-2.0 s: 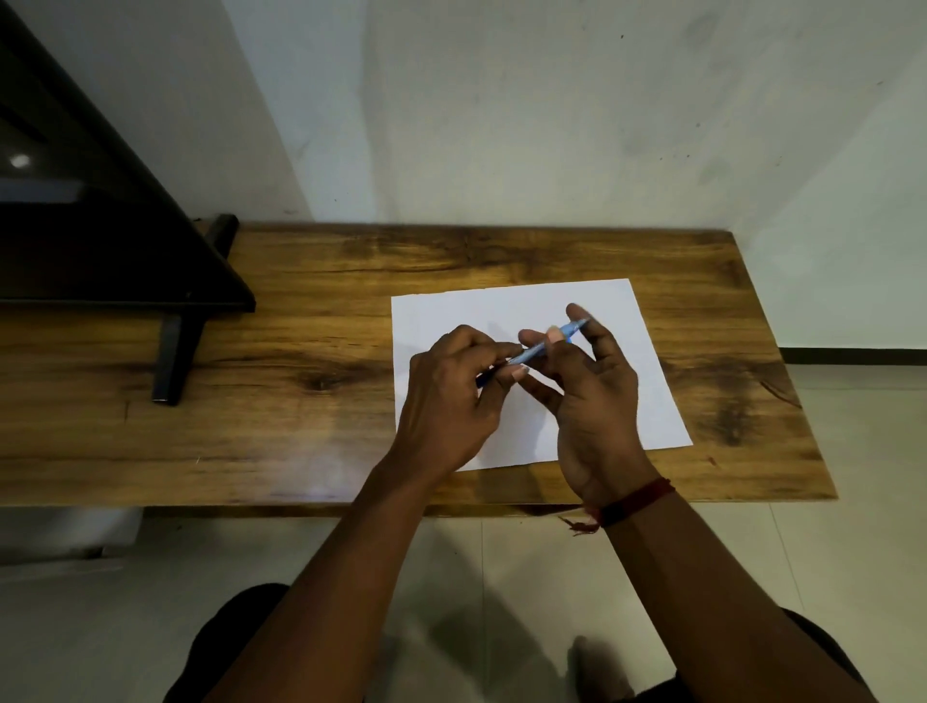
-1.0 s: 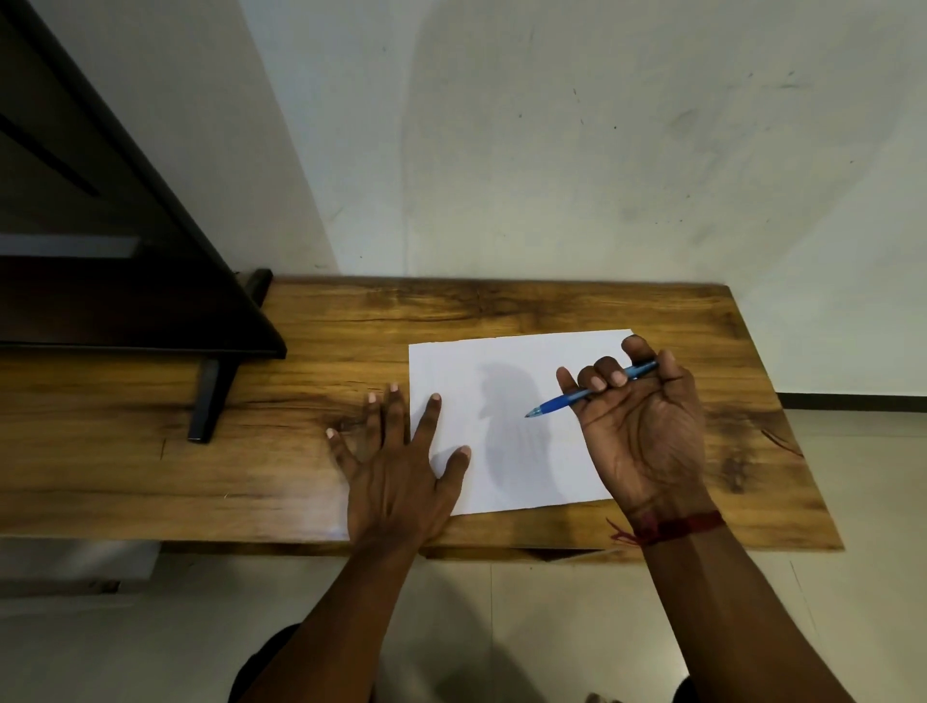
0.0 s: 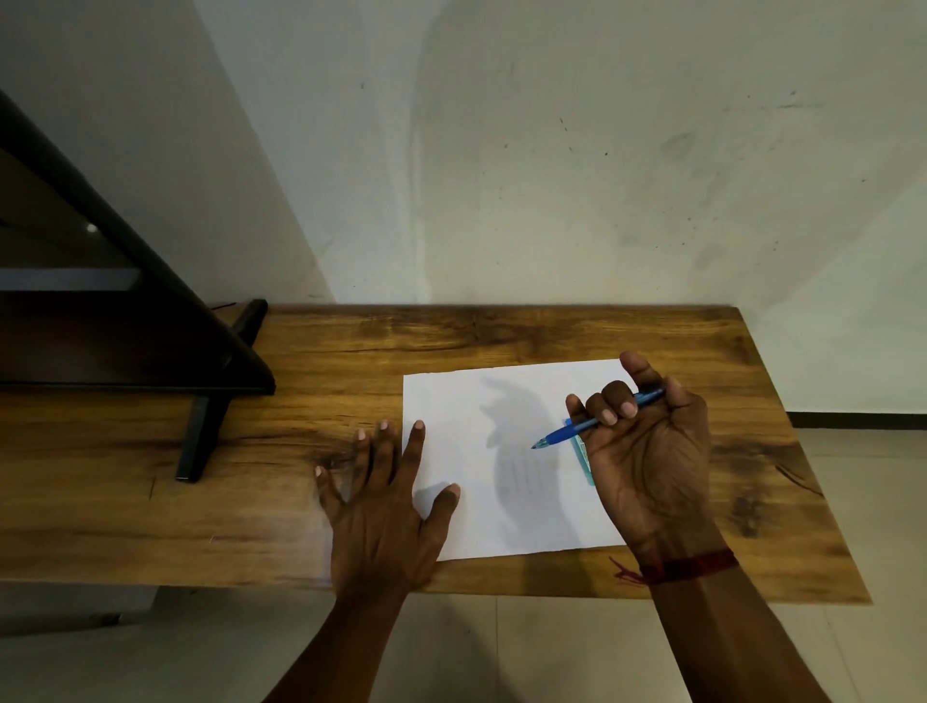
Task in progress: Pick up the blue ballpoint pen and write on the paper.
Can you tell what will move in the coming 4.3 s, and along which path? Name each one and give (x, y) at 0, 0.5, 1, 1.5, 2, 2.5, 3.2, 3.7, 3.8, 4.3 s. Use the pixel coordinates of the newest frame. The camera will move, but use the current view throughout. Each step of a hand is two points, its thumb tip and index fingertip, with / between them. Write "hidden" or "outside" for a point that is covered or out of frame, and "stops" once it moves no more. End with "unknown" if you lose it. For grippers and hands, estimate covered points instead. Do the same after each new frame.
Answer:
blue pen: (598, 419) (598, 416) (603, 435) (591, 435) (595, 437) (587, 435) (597, 433) stops
right hand: (660, 377)/(617, 361) (661, 370)/(611, 355) (663, 391)/(629, 390) (646, 391)/(617, 380) (651, 396)/(625, 381) (636, 383)/(616, 376) (652, 379)/(615, 400) (649, 379)/(620, 402) (658, 376)/(620, 403) (650, 378)/(624, 407)

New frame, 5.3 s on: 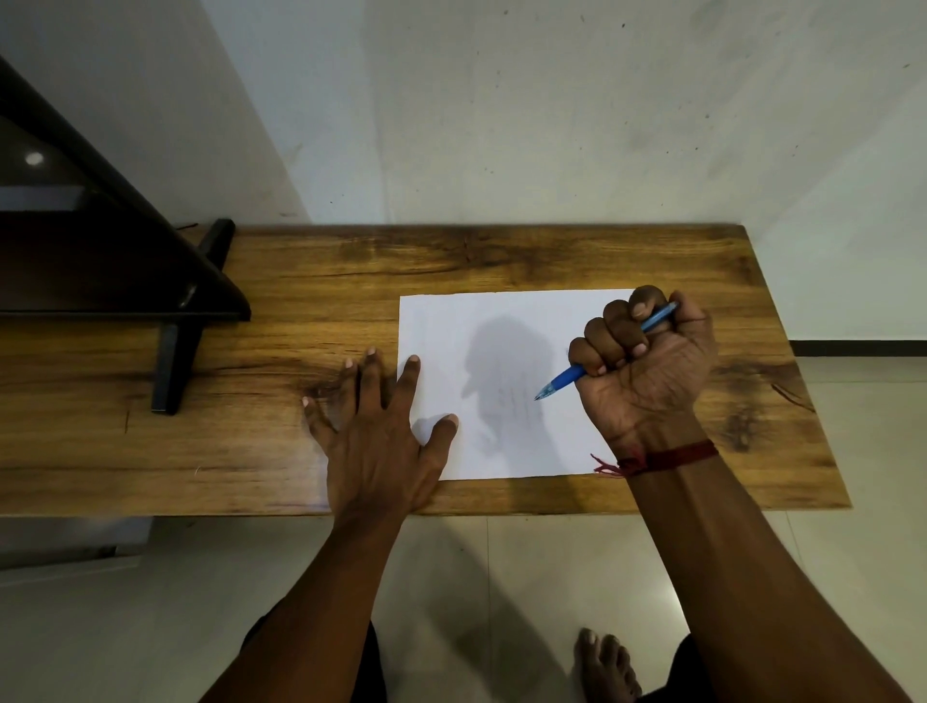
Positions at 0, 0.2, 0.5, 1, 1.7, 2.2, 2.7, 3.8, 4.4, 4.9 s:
right hand: (662, 294)/(635, 320) (674, 287)/(637, 317) (677, 292)/(642, 320) (665, 293)/(642, 318) (666, 291)/(641, 317) (667, 288)/(643, 319) (671, 290)/(640, 320) (694, 285)/(637, 322) (675, 287)/(639, 326) (684, 286)/(636, 328)

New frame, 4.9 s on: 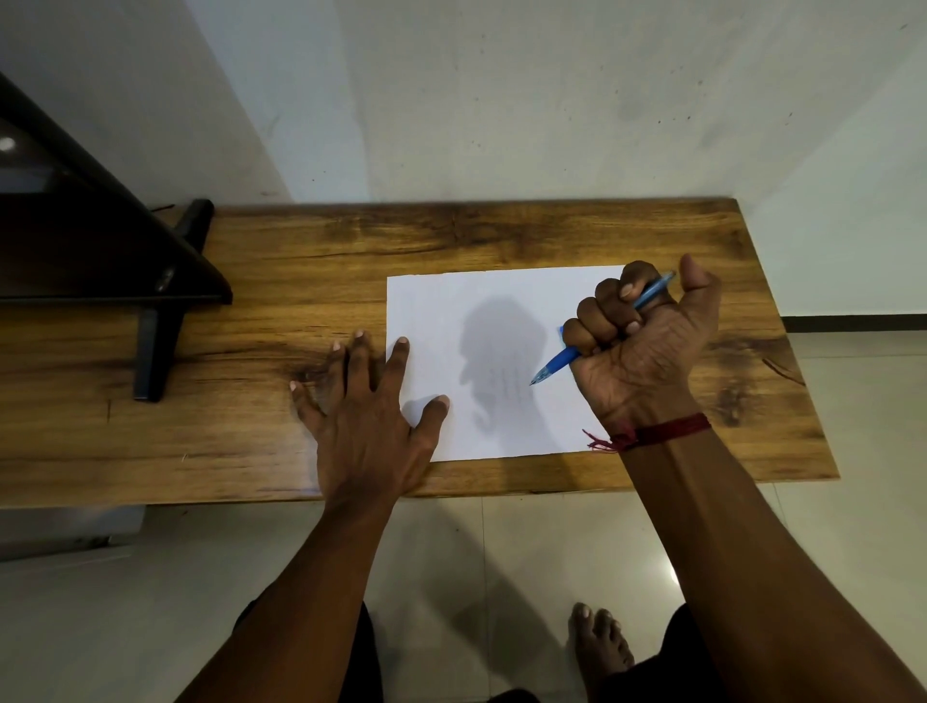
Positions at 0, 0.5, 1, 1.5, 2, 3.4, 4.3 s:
blue pen: (603, 328) (605, 328) (614, 328) (613, 326) (614, 323) (498, 365) (501, 368)
right hand: (675, 258)/(626, 302) (686, 258)/(633, 301) (679, 257)/(643, 299) (680, 254)/(646, 292) (682, 248)/(648, 291) (468, 328)/(495, 316) (476, 324)/(505, 307)

